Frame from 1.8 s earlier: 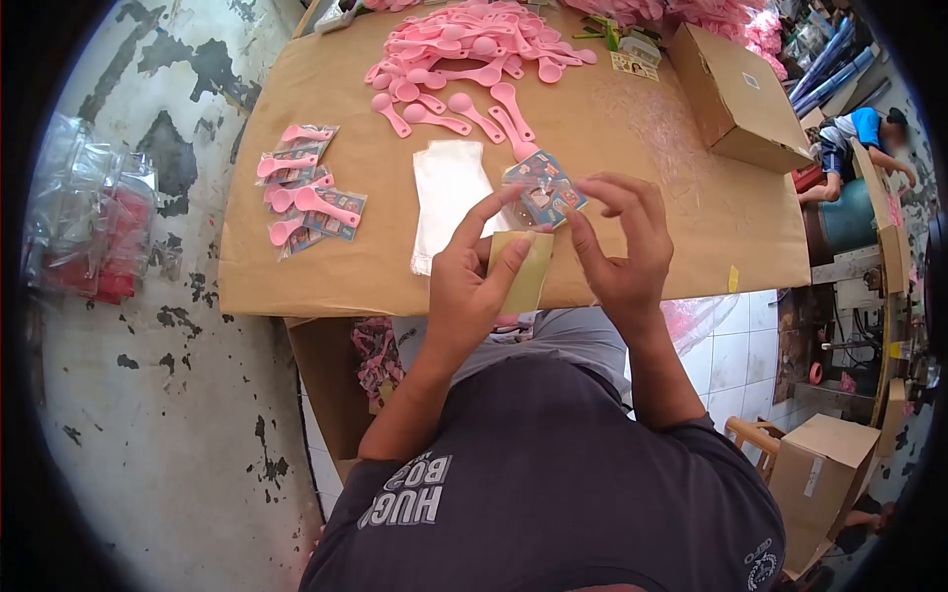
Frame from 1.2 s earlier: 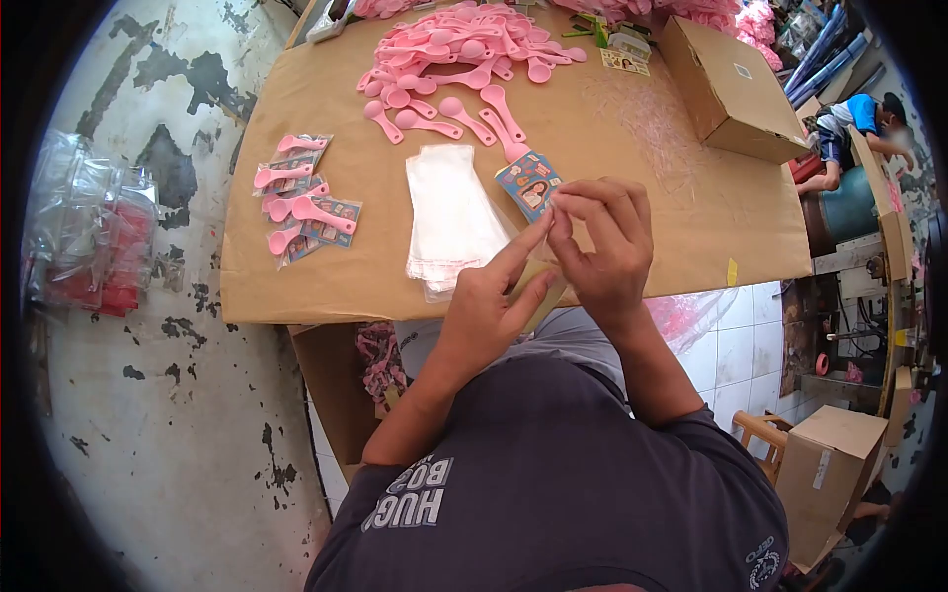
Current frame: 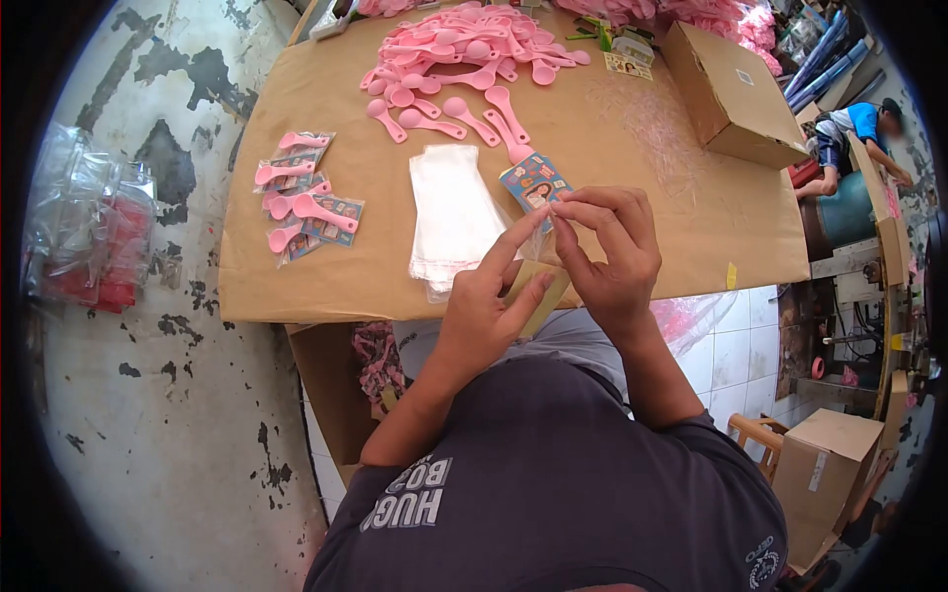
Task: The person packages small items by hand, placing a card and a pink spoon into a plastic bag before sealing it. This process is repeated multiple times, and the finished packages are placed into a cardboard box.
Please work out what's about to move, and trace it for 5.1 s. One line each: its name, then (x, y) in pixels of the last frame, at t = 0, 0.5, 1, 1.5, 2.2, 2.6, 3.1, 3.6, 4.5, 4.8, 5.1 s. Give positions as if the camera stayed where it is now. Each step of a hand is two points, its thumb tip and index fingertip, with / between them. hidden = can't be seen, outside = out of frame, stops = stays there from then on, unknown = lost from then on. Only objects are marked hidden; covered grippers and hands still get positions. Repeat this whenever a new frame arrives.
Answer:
packet with card and pink spoon: (536, 293) (538, 291) (539, 294) (537, 293) (543, 293) (540, 294) (530, 288) (532, 292) (566, 289) (611, 295) (595, 290)
left hand: (548, 273)/(535, 206) (548, 277)/(538, 205) (549, 277)/(541, 211) (553, 273)/(539, 210) (551, 275)/(547, 212) (546, 276)/(540, 213) (539, 267)/(530, 199) (539, 268)/(517, 205) (570, 258)/(573, 246) (620, 267)/(628, 254) (602, 258)/(611, 246)
right hand: (562, 217)/(565, 200) (566, 215)/(572, 204) (566, 217)/(581, 205) (576, 220)/(582, 202) (573, 219)/(581, 206) (667, 170)/(670, 163) (557, 264)/(559, 247) (666, 185)/(667, 165) (716, 155)/(704, 159) (724, 140)/(684, 130) (762, 161)/(708, 143)

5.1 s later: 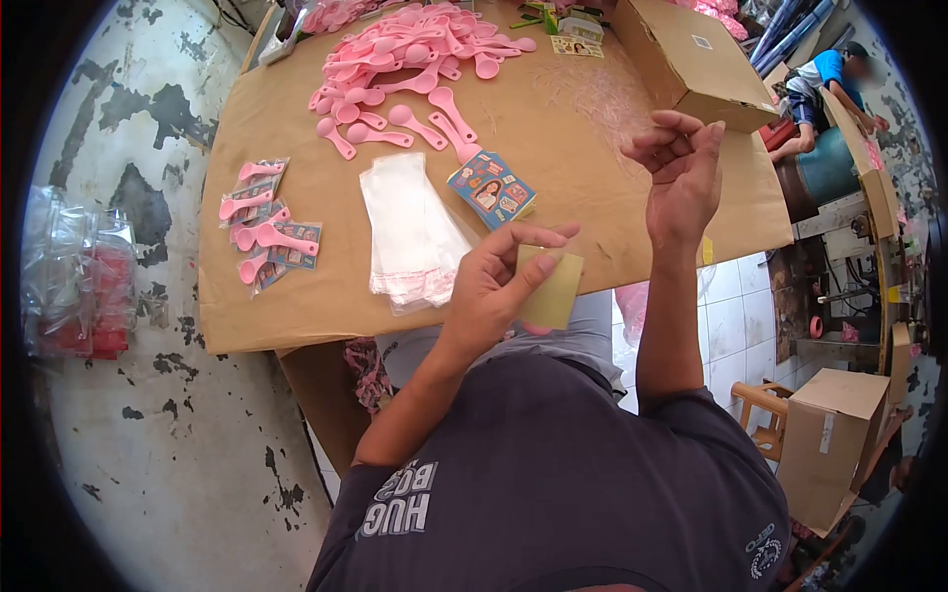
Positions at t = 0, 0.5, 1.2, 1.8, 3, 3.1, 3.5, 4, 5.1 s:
packet with card and pink spoon: (548, 287) (581, 302) (546, 266) (550, 251) (549, 260) (549, 257) (586, 230) (429, 173) (314, 234)
left hand: (551, 253)/(560, 239) (593, 286)/(605, 275) (545, 229)/(549, 211) (525, 224)/(536, 218) (503, 254)/(509, 218) (528, 258)/(527, 225) (518, 253)/(525, 233) (534, 295)/(529, 293) (524, 303)/(530, 291)
right hand: (720, 126)/(658, 115) (718, 138)/(649, 106) (618, 167)/(593, 176) (579, 217)/(574, 214) (566, 242)/(564, 213) (567, 241)/(564, 208) (596, 224)/(600, 208) (413, 199)/(406, 172) (562, 285)/(541, 230)

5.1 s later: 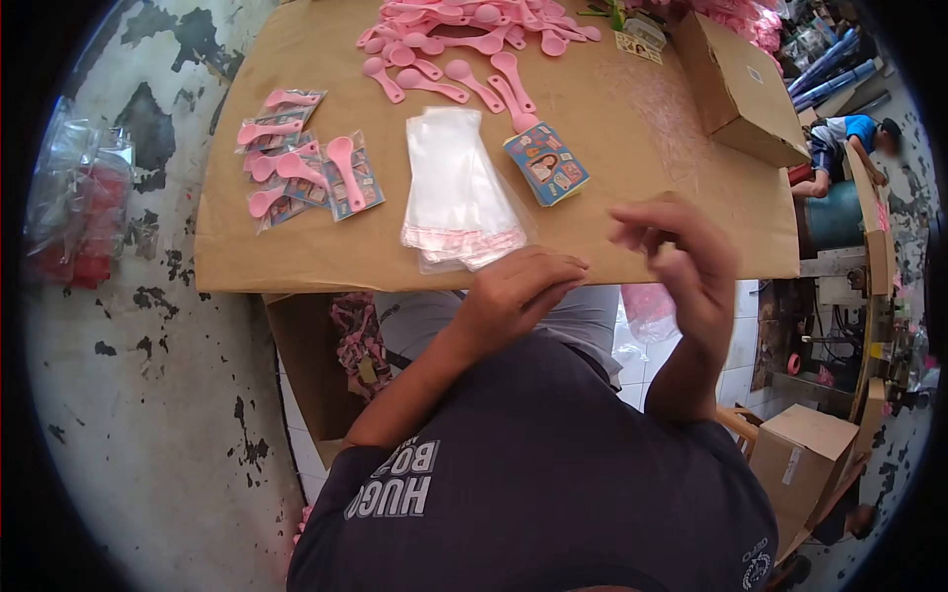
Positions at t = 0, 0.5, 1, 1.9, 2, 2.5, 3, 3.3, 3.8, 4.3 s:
clear plastic bag: (458, 182) (458, 182) (458, 182) (458, 182) (458, 182) (458, 182) (461, 183) (459, 184) (399, 177) (417, 165)
blue picture card: (545, 163) (545, 163) (545, 163) (545, 163) (545, 163) (545, 163) (549, 158) (563, 143) (572, 141) (516, 187)
left hand: (572, 281)/(582, 270) (550, 270)/(568, 206) (470, 226)/(465, 174) (355, 220)/(485, 113) (445, 237)/(556, 168) (436, 164)/(425, 157) (440, 171)/(419, 186) (424, 167)/(415, 173) (395, 169)/(401, 155) (431, 165)/(438, 143)
right hand: (658, 265)/(645, 210) (624, 241)/(622, 234) (651, 169)/(651, 142) (466, 419)/(403, 296) (493, 371)/(450, 220) (645, 133)/(627, 138) (551, 151)/(574, 156) (578, 138)/(574, 150) (588, 148)/(579, 149) (521, 198)/(514, 198)

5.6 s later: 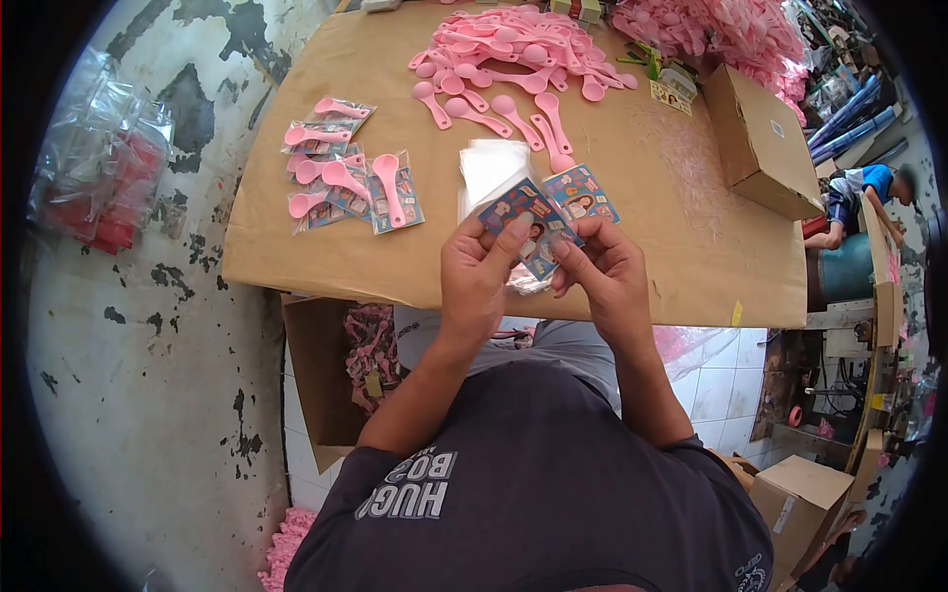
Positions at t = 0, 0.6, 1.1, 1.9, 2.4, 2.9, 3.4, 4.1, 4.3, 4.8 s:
clear plastic bag: (505, 222) (563, 227) (549, 249) (489, 258) (401, 251) (361, 253) (358, 249) (488, 328) (503, 335) (603, 359)
blue picture card: (527, 226) (553, 219) (540, 246) (478, 251) (405, 241) (380, 245) (383, 229) (486, 318) (499, 319) (590, 342)
pink plastic spoon: (554, 120) (554, 120) (554, 120) (554, 120) (554, 120) (576, 106) (490, 270) (488, 263) (492, 262) (558, 286)
left hand: (517, 217)/(523, 196) (546, 238)/(548, 211) (520, 214)/(493, 152) (506, 216)/(514, 175) (368, 197)/(387, 171) (362, 213)/(379, 185) (345, 196)/(373, 160) (477, 234)/(511, 207) (487, 225)/(519, 201) (551, 242)/(587, 231)
right hand: (560, 239)/(558, 234) (573, 244)/(571, 258) (552, 252)/(546, 249) (527, 263)/(556, 242) (571, 128)/(579, 121) (583, 124)/(593, 116) (524, 290)/(520, 275) (530, 309)/(562, 266) (557, 341)/(561, 329) (590, 303)/(570, 297)

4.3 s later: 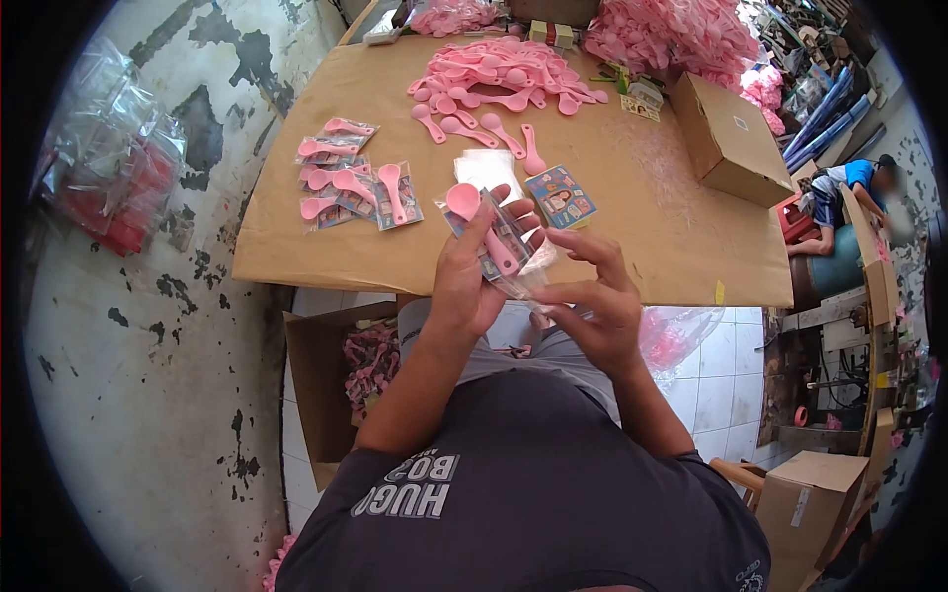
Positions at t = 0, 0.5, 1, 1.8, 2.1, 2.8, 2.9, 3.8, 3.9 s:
clear plastic bag: (490, 237) (533, 268) (540, 271) (549, 259) (534, 261) (535, 246) (539, 247) (520, 250) (512, 245)
blue picture card: (487, 234) (533, 266) (540, 275) (549, 263) (534, 263) (535, 249) (539, 249) (520, 252) (512, 247)
pink plastic spoon: (483, 228) (539, 249) (545, 269) hidden hidden (533, 239) (537, 239) hidden hidden
left hand: (478, 201)/(504, 186) (532, 212)/(564, 209) (550, 238)/(548, 204) (555, 247)/(551, 188) (547, 225)/(543, 200) (513, 210)/(519, 198) (516, 210)/(523, 200) (510, 239)/(508, 210) (505, 261)/(512, 227)
right hand: (544, 295)/(546, 282) (570, 264)/(551, 251) (559, 258)/(574, 204) (576, 195)/(579, 177) (668, 171)/(670, 168) (564, 211)/(558, 204) (571, 207)/(564, 200) (542, 224)/(555, 187) (527, 234)/(537, 192)

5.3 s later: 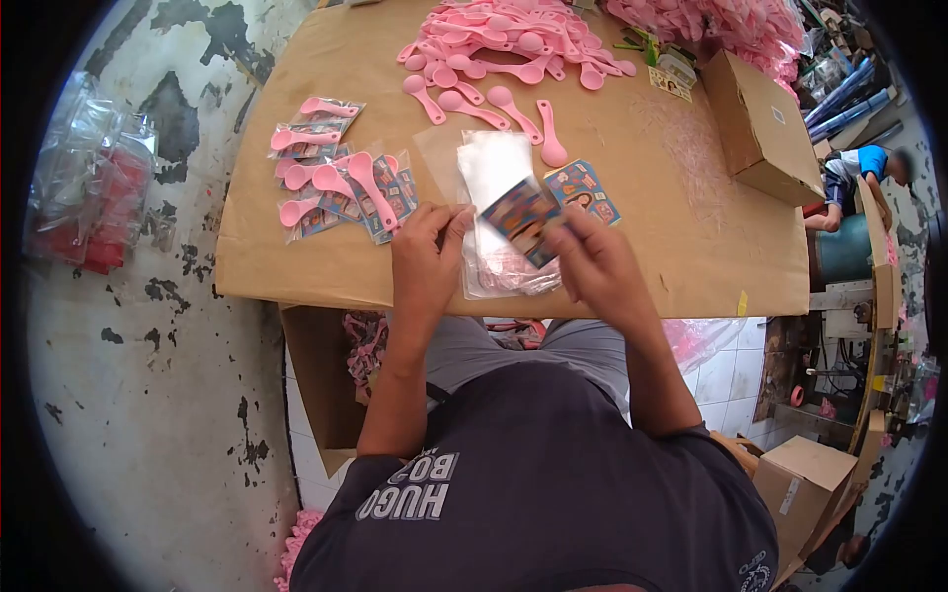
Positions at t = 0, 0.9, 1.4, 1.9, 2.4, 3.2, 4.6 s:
clear plastic bag: (461, 200) (498, 209) (509, 224) (527, 237) (544, 274) (402, 255) (472, 235)
blue picture card: (526, 221) (552, 223) (528, 220) (520, 222) (515, 251) (396, 246) (455, 226)
pink plastic spoon: (551, 135) (551, 135) (551, 135) (551, 135) (551, 135) (550, 136) (488, 242)
left hand: (466, 209)/(460, 210) (500, 196)/(502, 178) (503, 210)/(506, 188) (536, 233)/(521, 187) (532, 226)/(517, 155) (368, 215)/(380, 189) (414, 191)/(447, 163)
right hand: (561, 218)/(554, 242) (567, 234)/(560, 231) (564, 234)/(568, 227) (555, 233)/(552, 218) (542, 264)/(567, 267) (564, 122)/(546, 110) (546, 272)/(538, 242)

